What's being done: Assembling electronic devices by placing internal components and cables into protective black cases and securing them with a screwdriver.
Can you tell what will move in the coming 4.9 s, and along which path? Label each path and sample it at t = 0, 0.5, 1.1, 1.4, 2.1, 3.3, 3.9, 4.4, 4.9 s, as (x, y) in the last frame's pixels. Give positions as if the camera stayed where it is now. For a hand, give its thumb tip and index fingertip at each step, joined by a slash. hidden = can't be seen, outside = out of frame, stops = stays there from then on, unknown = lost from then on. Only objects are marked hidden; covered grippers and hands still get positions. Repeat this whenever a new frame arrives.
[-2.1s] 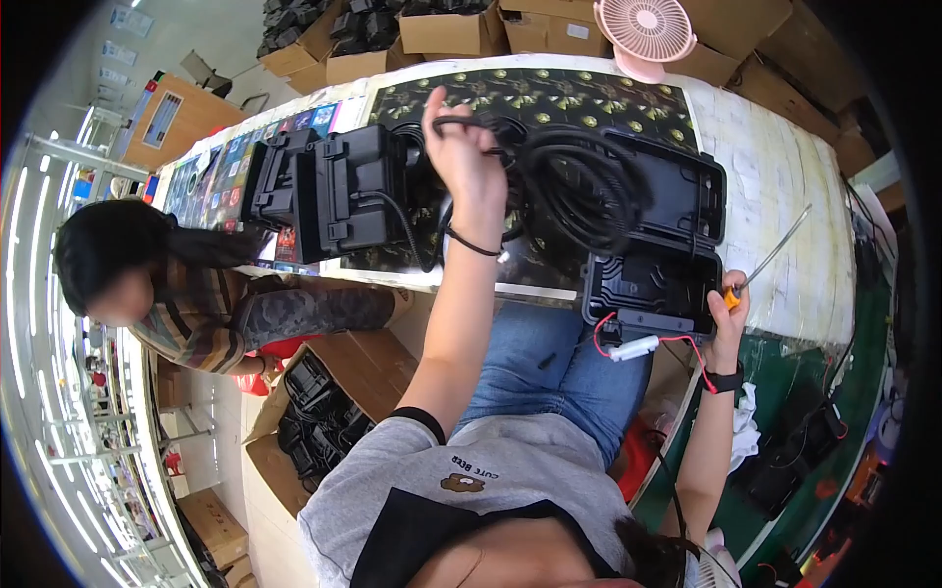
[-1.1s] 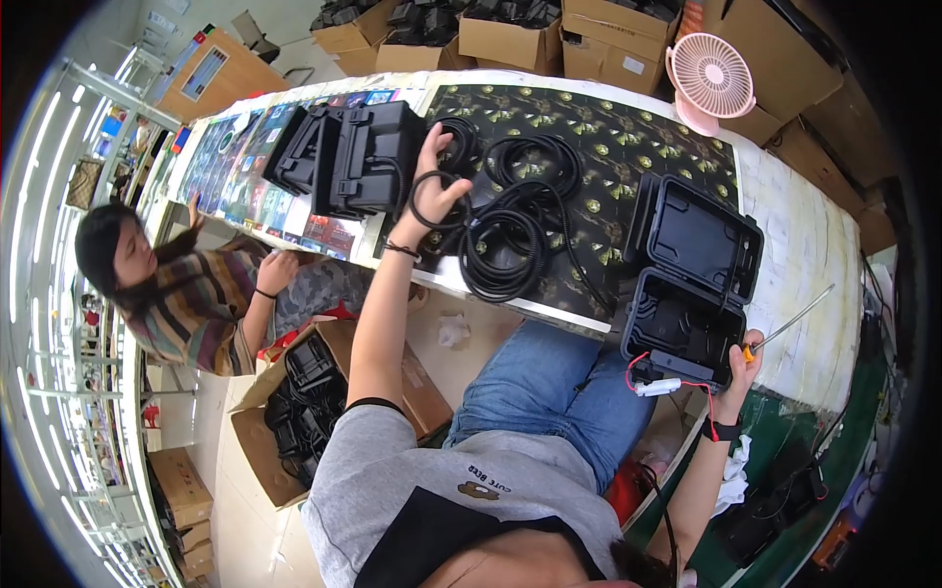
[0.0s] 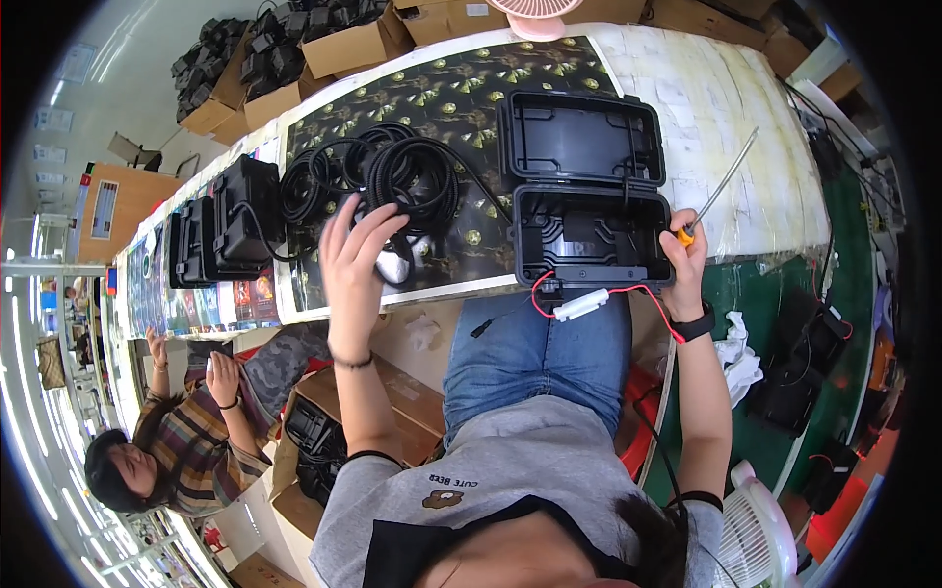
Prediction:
orange-handled screwdriver: (699, 216) (696, 216) (695, 214) (693, 214) (686, 218) (736, 203) (750, 218) (727, 263) (722, 257)
black hinged case: (586, 191) (584, 191) (585, 191) (584, 191) (576, 198) (590, 227) (596, 194) (591, 223) (590, 221)
coiled black power cable: (408, 188) (402, 226) stops
white battery with red wires: (581, 304) (581, 304) (561, 297) (541, 255) (591, 254) (569, 275) (559, 237) hidden hidden
left hand: (375, 243)/(398, 215) (538, 332)/(561, 322) (534, 304)/(537, 297) (523, 259)/(510, 239) (592, 316)/(627, 244) (544, 327)/(547, 295) (540, 274)/(505, 243) (547, 247)/(502, 215) (546, 218)/(501, 197)
right hand: (663, 235)/(676, 229) (660, 235)/(669, 227) (658, 234)/(666, 225) (658, 233)/(665, 225) (651, 242)/(661, 233) (683, 207)/(700, 157) (690, 226)/(710, 211) (655, 291)/(677, 281) (653, 284)/(673, 272)

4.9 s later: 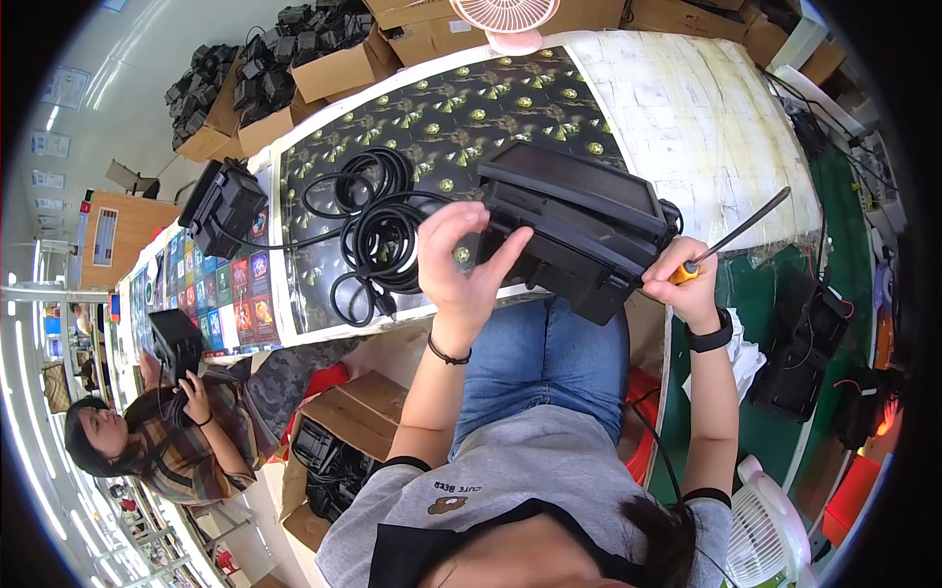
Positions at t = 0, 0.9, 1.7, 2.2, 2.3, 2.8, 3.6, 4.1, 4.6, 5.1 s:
orange-handled screwdriver: (708, 254) (672, 226) (639, 165) (637, 132) (633, 128) (633, 125) (631, 148) (609, 128) (628, 119) (583, 83)
black hinged case: (571, 231) (557, 202) (543, 182) (542, 173) (541, 171) (541, 164) (534, 149) (522, 127) (523, 131) (526, 138)
left hand: (527, 231)/(480, 214) (520, 276)/(520, 235) (518, 247)/(496, 188) (517, 238)/(496, 172) (515, 235)/(496, 170) (519, 221)/(496, 170) (495, 176)/(484, 125) (506, 122)/(510, 99) (508, 120)/(501, 108) (517, 149)/(511, 141)
right hand: (640, 287)/(660, 274) (624, 247)/(634, 222) (613, 186)/(606, 160) (601, 151)/(604, 136) (599, 147)/(603, 131) (592, 138)/(596, 110) (601, 156)/(599, 121) (584, 126)/(586, 115) (600, 117)/(594, 114) (602, 113)/(589, 80)

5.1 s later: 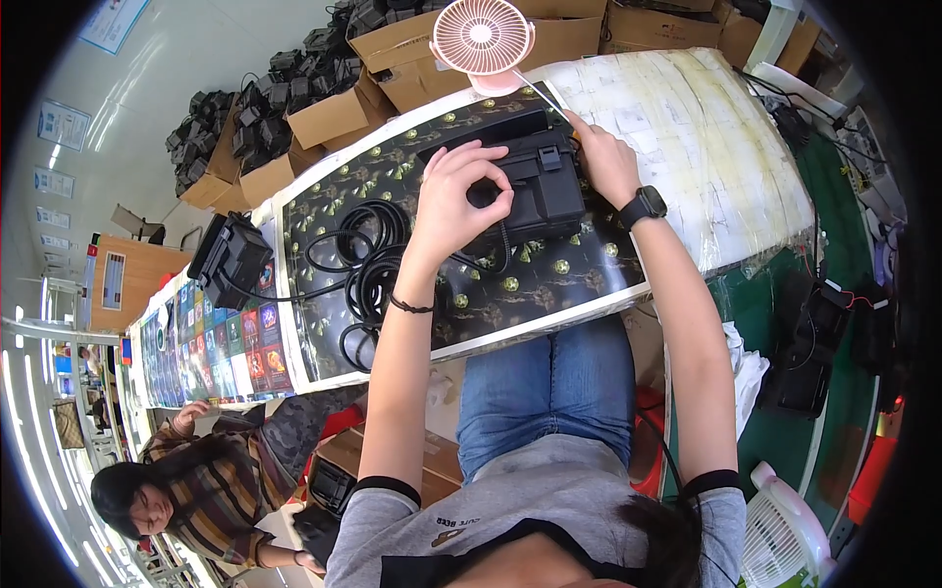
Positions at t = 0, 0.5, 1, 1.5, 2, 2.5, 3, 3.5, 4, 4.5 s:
orange-handled screwdriver: (564, 116) (562, 115) (561, 115) (561, 114) (561, 115) (600, 128) (641, 172) (597, 255) (563, 248) (574, 267)
left hand: (503, 194)/(497, 187) (504, 193)/(496, 187) (503, 195)/(496, 189) (504, 194)/(497, 186) (508, 190)/(502, 180) (494, 169)/(491, 160) (516, 166)/(498, 129) (467, 160)/(469, 146) (466, 164)/(467, 148) (468, 169)/(477, 153)
right hand: (585, 143)/(569, 112) (573, 132)/(563, 106) (575, 133)/(564, 110) (570, 129)/(561, 106) (573, 126)/(563, 108) (601, 142)/(596, 120) (647, 200)/(631, 161) (618, 281)/(600, 238) (598, 298)/(580, 247) (590, 287)/(568, 254)

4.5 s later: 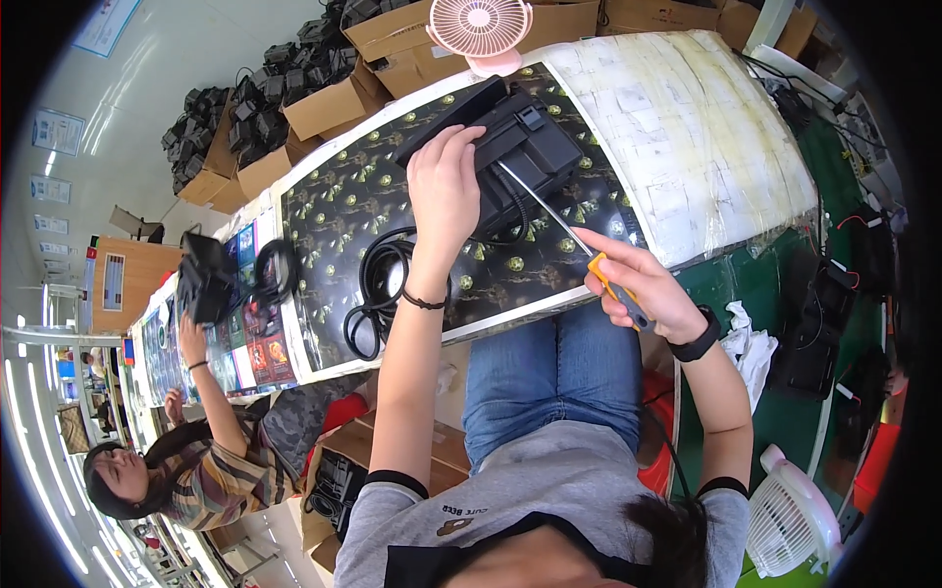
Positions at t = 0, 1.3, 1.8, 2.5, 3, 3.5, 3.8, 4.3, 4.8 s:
orange-handled screwdriver: (581, 245) (533, 253) (533, 267) (567, 251) (559, 265) (635, 296) (658, 184) (663, 193) (688, 202)
black hinged case: (500, 156) (476, 158) (465, 162) (491, 156) (489, 155) (486, 176) (491, 213) (517, 227) (540, 227)
left hand: (471, 148)/(480, 132) (432, 151)/(440, 132) (424, 162)/(428, 142) (456, 154)/(461, 135) (451, 159)/(458, 139) (441, 186)/(440, 171) (446, 236)/(429, 229) (519, 274)/(506, 241) (534, 308)/(557, 232)
right hand: (598, 265)/(574, 232) (547, 281)/(526, 243) (546, 279)/(517, 248) (595, 289)/(567, 231) (569, 287)/(553, 237) (611, 306)/(598, 241) (630, 199)/(638, 190) (612, 210)/(636, 200) (631, 217)/(663, 212)

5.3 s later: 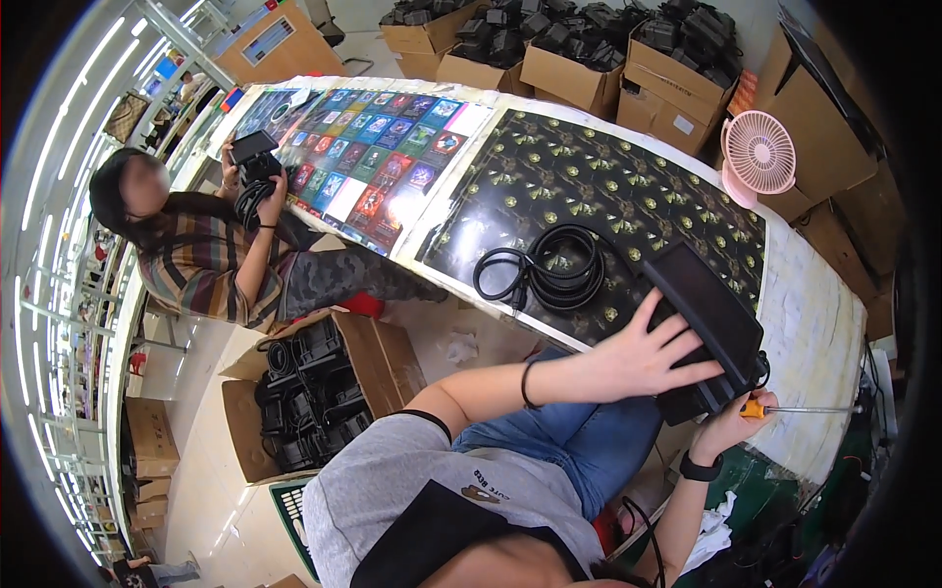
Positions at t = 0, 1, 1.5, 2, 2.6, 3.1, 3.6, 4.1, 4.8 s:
orange-handled screwdriver: (776, 409) (761, 417) (755, 396) (757, 391) (758, 387) (754, 379) (755, 378) (752, 377) (774, 520)
black hinged case: (702, 332) (678, 329) (668, 327) (662, 330) (523, 192) (488, 154) (480, 157) stops
coiled black power cable: (556, 269) (556, 269) (556, 269) (556, 269) (568, 241) (516, 217) stops
left hand: (670, 379)/(716, 365) (629, 376)/(705, 357) (652, 374)/(701, 372) (642, 379)/(684, 376) (520, 245)/(523, 194) (480, 194)/(503, 121) (635, 267)/(655, 241) (677, 261)/(693, 245) (677, 260)/(691, 243)
right hand: (740, 385)/(758, 396) (717, 384)/(743, 402) (727, 372)/(736, 389) (731, 372)/(738, 389) (750, 371)/(744, 382) (741, 364)/(737, 372) (740, 366)/(737, 376) (739, 365)/(734, 372) (764, 527)/(804, 518)

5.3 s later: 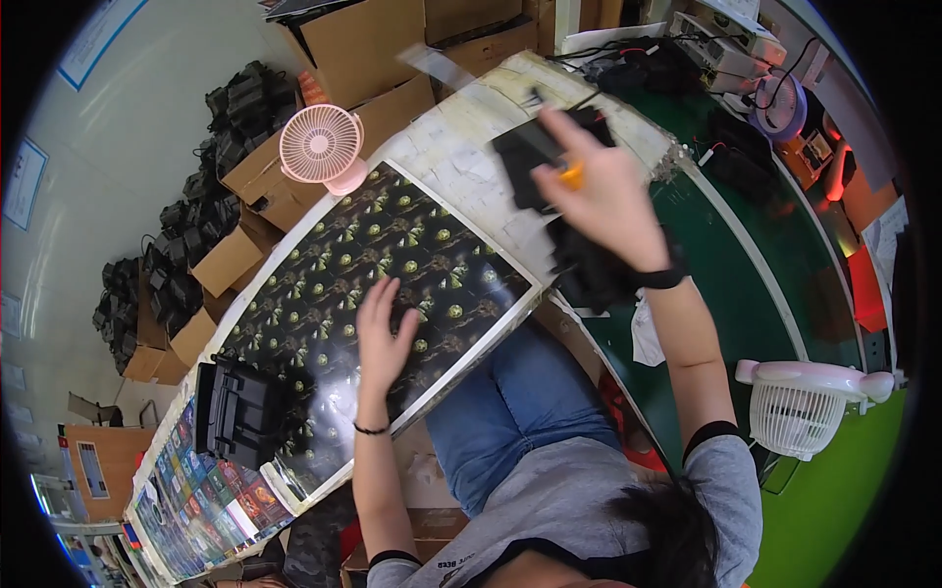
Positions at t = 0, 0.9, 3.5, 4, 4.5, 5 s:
orange-handled screwdriver: (548, 159) (427, 255) hidden (475, 244) stops
black hinged case: (577, 206) (400, 365) hidden (422, 308) stops
white battery with red wires: hidden hidden (477, 409) (469, 422) (442, 335) (445, 334)
left hand: (415, 316)/(391, 281) (327, 397)/(336, 374) (442, 425)/(432, 396) (441, 435)/(422, 415) (422, 363)/(407, 356) (495, 372)/(429, 337)
right hand: (545, 175)/(548, 112) (426, 282)/(419, 262) unknown

